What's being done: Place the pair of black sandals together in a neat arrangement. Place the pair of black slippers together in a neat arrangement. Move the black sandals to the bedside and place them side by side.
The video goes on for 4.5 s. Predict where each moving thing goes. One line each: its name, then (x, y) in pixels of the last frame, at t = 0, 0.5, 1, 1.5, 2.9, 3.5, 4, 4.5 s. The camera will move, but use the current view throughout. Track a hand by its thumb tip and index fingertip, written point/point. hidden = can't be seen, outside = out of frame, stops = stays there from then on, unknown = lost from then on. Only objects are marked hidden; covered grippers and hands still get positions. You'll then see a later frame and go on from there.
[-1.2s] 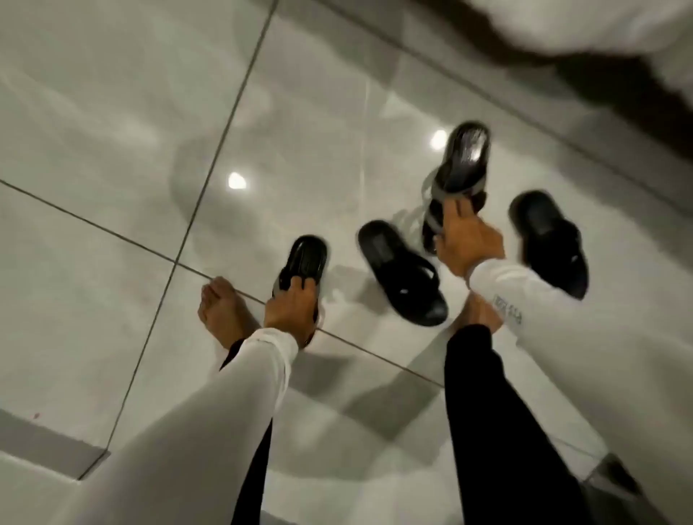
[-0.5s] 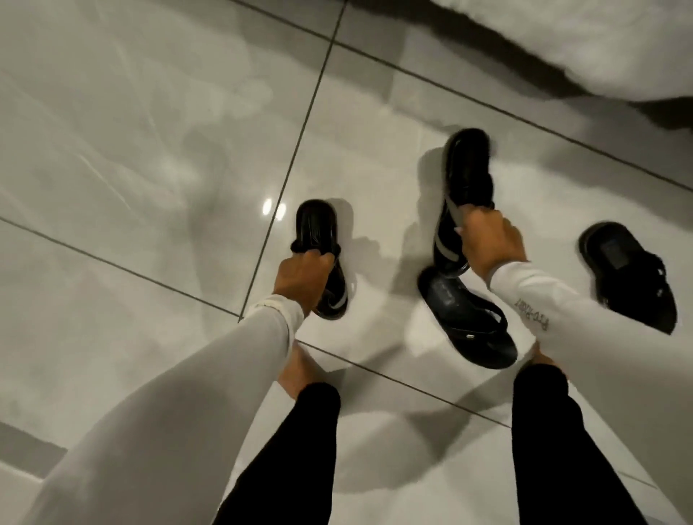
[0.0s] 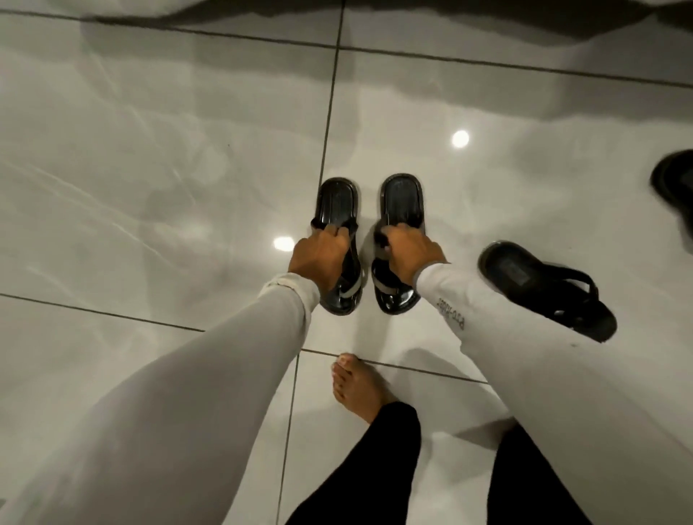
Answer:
black sandal with grey straps: (337, 245) (335, 245) (335, 245) (335, 245) (336, 252) (385, 160) (379, 138) (374, 141)
black sandal with grey straps: (400, 244) (398, 243) (398, 243) (398, 243) (397, 247) (439, 154) (436, 146) (438, 147)
black flip-flop slipper: (548, 291) (548, 291) (548, 291) (590, 282) (572, 276) stops
black flip-flop slipper: (676, 193) (676, 193) outside (686, 283) (649, 277) (649, 277) (649, 277) outside
left hand: (330, 258)/(339, 238) (504, 301)/(489, 276) (601, 300)/(577, 288) (609, 312)/(606, 293) (336, 276)/(337, 251) (381, 165)/(386, 141) (381, 138)/(385, 113) (530, 282)/(519, 251)
right hand: (394, 254)/(386, 237) (680, 303)/(666, 258) outside (686, 314)/(672, 306) (415, 260)/(403, 250) (467, 152)/(451, 127) (462, 147)/(449, 111) (672, 293)/(661, 247)

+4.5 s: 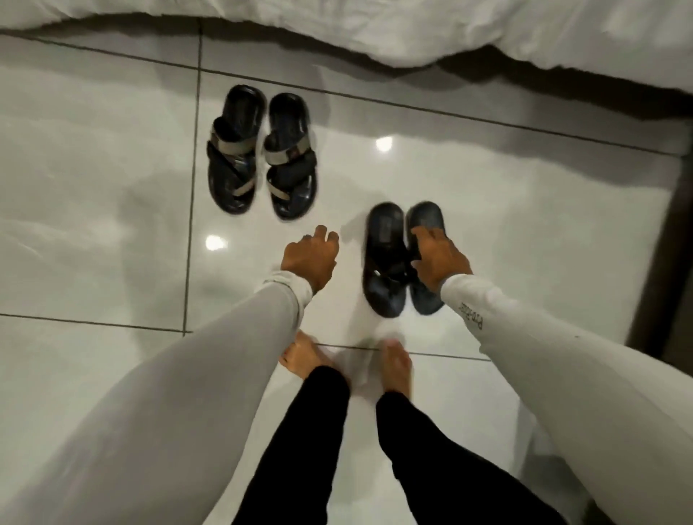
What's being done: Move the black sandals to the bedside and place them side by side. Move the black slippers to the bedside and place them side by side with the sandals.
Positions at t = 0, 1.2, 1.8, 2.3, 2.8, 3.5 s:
black flip-flop slipper: (386, 259) (433, 233) (506, 202) (511, 199) stops
black flip-flop slipper: (427, 258) (497, 234) (581, 202) (584, 199) (587, 200) (593, 198)
left hand: (330, 260)/(327, 238) (451, 259)/(446, 244) (521, 228)/(518, 213) (524, 227)/(523, 212) (524, 227)/(522, 213) (530, 226)/(527, 210)
right hand: (418, 263)/(416, 232) (489, 264)/(486, 247) (561, 229)/(559, 218) (561, 227)/(560, 218) (562, 225)/(563, 218) (570, 224)/(569, 215)

